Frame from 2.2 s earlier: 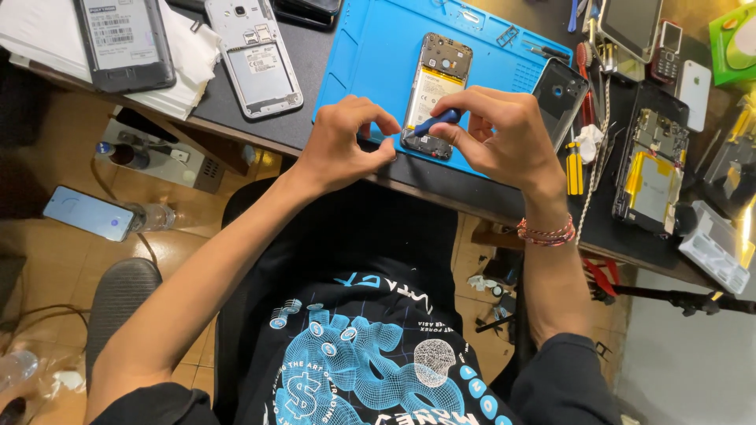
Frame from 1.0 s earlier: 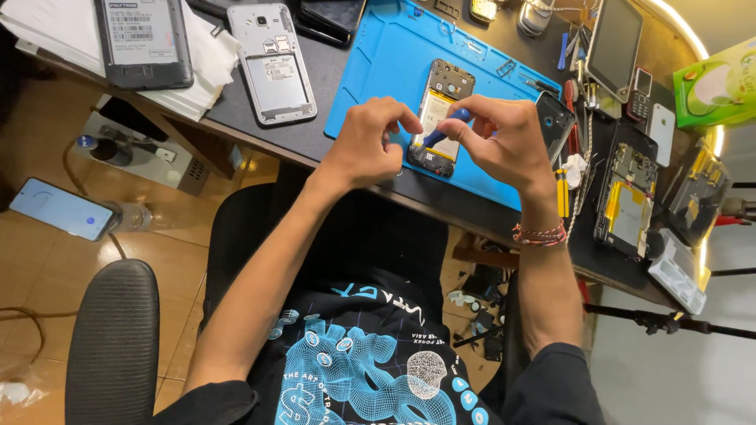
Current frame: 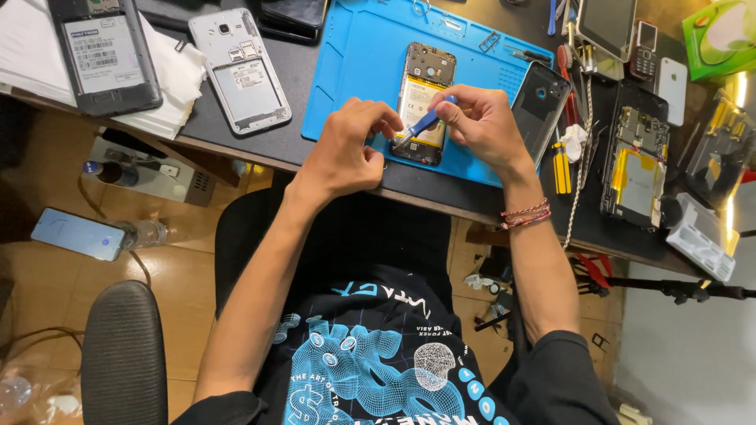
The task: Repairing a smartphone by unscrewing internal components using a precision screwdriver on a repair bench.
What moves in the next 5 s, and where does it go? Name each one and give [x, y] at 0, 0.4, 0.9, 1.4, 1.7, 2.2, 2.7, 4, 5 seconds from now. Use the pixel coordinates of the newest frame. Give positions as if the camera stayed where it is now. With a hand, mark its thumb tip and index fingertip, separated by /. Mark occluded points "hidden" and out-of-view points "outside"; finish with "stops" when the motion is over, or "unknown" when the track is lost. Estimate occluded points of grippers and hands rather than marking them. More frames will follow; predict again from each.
blue precision screwdriver: [425, 122] [425, 121] [427, 121] [449, 112] [438, 118] [431, 122] [429, 122] [417, 117] [409, 120]
left hand: [365, 154]/[397, 131] [367, 155]/[398, 132] [372, 152]/[400, 136] [373, 146]/[398, 133] [370, 144]/[399, 128] [384, 150]/[400, 129] [384, 152]/[400, 131] [416, 136]/[413, 130] [404, 150]/[431, 97]
right hand: [435, 103]/[428, 104] [436, 100]/[429, 104] [436, 100]/[429, 104] [461, 95]/[454, 103] [445, 102]/[444, 107] [433, 115]/[436, 111] [430, 116]/[434, 114] [397, 132]/[423, 120] [401, 134]/[410, 124]

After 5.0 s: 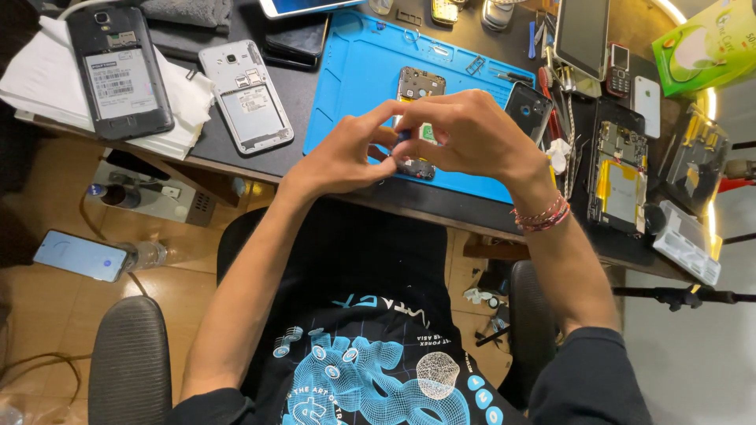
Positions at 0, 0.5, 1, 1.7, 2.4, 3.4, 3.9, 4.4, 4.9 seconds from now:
blue precision screwdriver: [403, 137] [402, 138] [402, 142] [410, 137] [416, 141] [354, 273] stops
left hand: [398, 164]/[421, 115] [399, 152]/[424, 92] [396, 153]/[421, 100] [409, 154]/[419, 103] [401, 153]/[424, 107] [297, 212]/[320, 216] [307, 198]/[330, 203] [308, 242]/[324, 229] [288, 247]/[301, 228]
right hand: [396, 150]/[403, 140] [402, 136]/[413, 133] [404, 143]/[416, 140] [404, 145]/[422, 135] [405, 145]/[411, 137] [398, 181]/[389, 179] [391, 198]/[383, 192] [386, 233]/[382, 229] [384, 243]/[379, 237]

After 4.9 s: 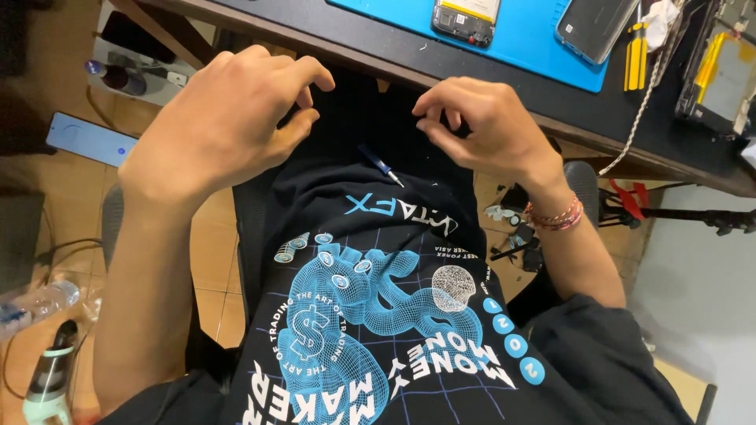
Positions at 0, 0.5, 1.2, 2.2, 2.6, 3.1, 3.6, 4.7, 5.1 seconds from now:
blue precision screwdriver: [379, 164] [422, 113] outside outside outside outside outside outside outside
opened smartphone with yellow-edged battery: [470, 6] [470, 6] [470, 6] [470, 6] [470, 6] [470, 6] [470, 6] outside outside
left hand: [309, 113]/[325, 90] [307, 111]/[317, 86] outside outside outside outside outside outside outside
right hand: [423, 122]/[419, 113] [373, 162]/[396, 155] outside outside outside outside outside outside outside

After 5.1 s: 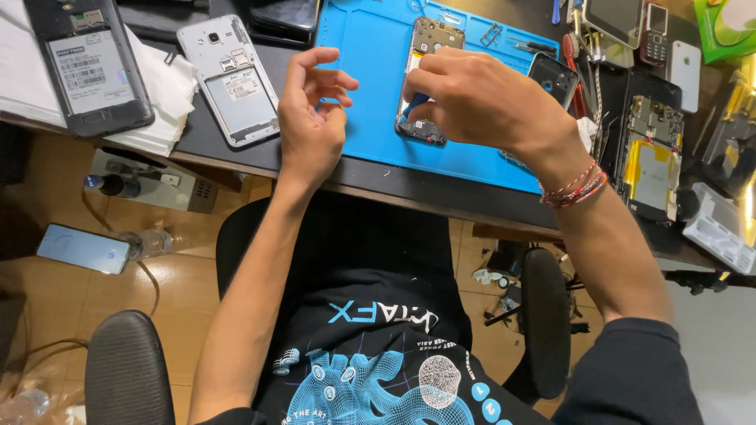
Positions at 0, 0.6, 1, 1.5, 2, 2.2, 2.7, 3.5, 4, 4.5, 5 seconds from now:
blue precision screwdriver: [415, 104] [418, 99] [421, 96] [411, 96] [408, 97] [417, 93] [416, 91] [506, 46] [399, 37] [349, 24] [393, 28]
left hand: [331, 111]/[337, 60] [370, 126]/[394, 100] [412, 123]/[408, 110] [408, 122]/[414, 114] [395, 119]/[417, 112] [406, 118]/[407, 128] [402, 114]/[421, 119] [350, 85]/[364, 57] [308, 86]/[307, 47] [314, 89]/[307, 45] [336, 95]/[351, 78]
right hand: [422, 108]/[419, 97] [411, 91]/[418, 79] [404, 111]/[431, 85] [426, 98]/[422, 87] [405, 113]/[405, 98] [409, 112]/[426, 96] [413, 99]/[417, 90] [518, 49]/[521, 37] [405, 46]/[405, 22] [355, 30]/[353, 13] [405, 37]/[401, 9]

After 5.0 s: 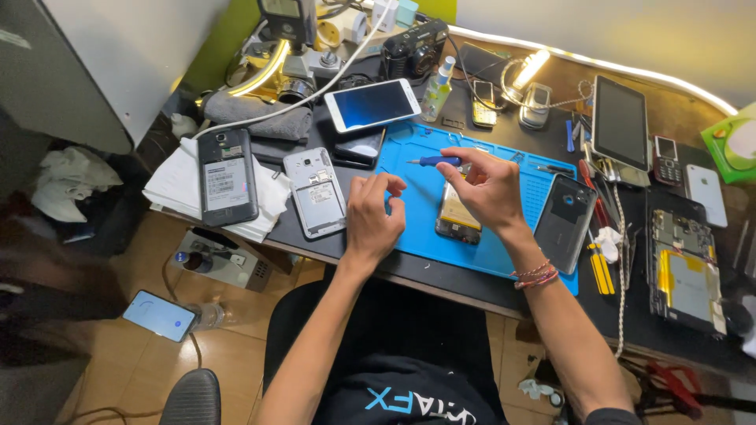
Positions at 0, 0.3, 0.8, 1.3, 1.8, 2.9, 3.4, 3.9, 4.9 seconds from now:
blue precision screwdriver: [435, 161] [494, 195] [502, 213] [502, 213] [496, 215] stops
left hand: [389, 204]/[401, 193] [412, 211]/[425, 203] [447, 218]/[459, 214] [464, 233]/[462, 223] [467, 238]/[456, 227] [467, 235]/[454, 228] [466, 235]/[454, 226] [465, 234]/[454, 228] [465, 242]/[455, 226]
right hand: [443, 166]/[441, 149] [503, 197]/[502, 187] [506, 214]/[507, 204] [508, 213]/[507, 205] [503, 217]/[501, 207] [503, 216]/[502, 205] [505, 217]/[504, 206] stops

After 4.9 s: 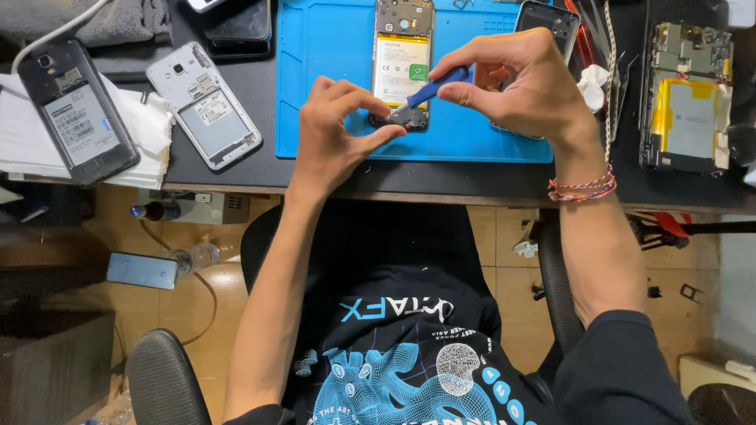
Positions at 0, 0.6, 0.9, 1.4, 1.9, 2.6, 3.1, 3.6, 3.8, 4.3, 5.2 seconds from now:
blue precision screwdriver: [431, 90] [449, 73] [454, 74] [469, 65] [483, 59] [519, 57] [479, 49] [473, 37] [475, 37] [453, 50] [435, 59]
left hand: [403, 131]/[385, 113] [395, 114]/[374, 80] [395, 116]/[387, 85] [376, 117]/[415, 116] [362, 124]/[415, 119] [352, 129]/[412, 117] [386, 107]/[385, 52] [390, 101]/[391, 32] [385, 95]/[394, 31] [374, 74]/[379, 27] [369, 73]/[376, 30]
right hand: [439, 93]/[438, 76] [448, 73]/[455, 57] [452, 73]/[458, 58] [468, 61]/[474, 50] [483, 54]/[489, 41] [522, 51]/[527, 38] [481, 47]/[485, 34] [478, 34]/[483, 23] [477, 35]/[486, 24] [455, 50]/[465, 39] [435, 67]/[443, 50]

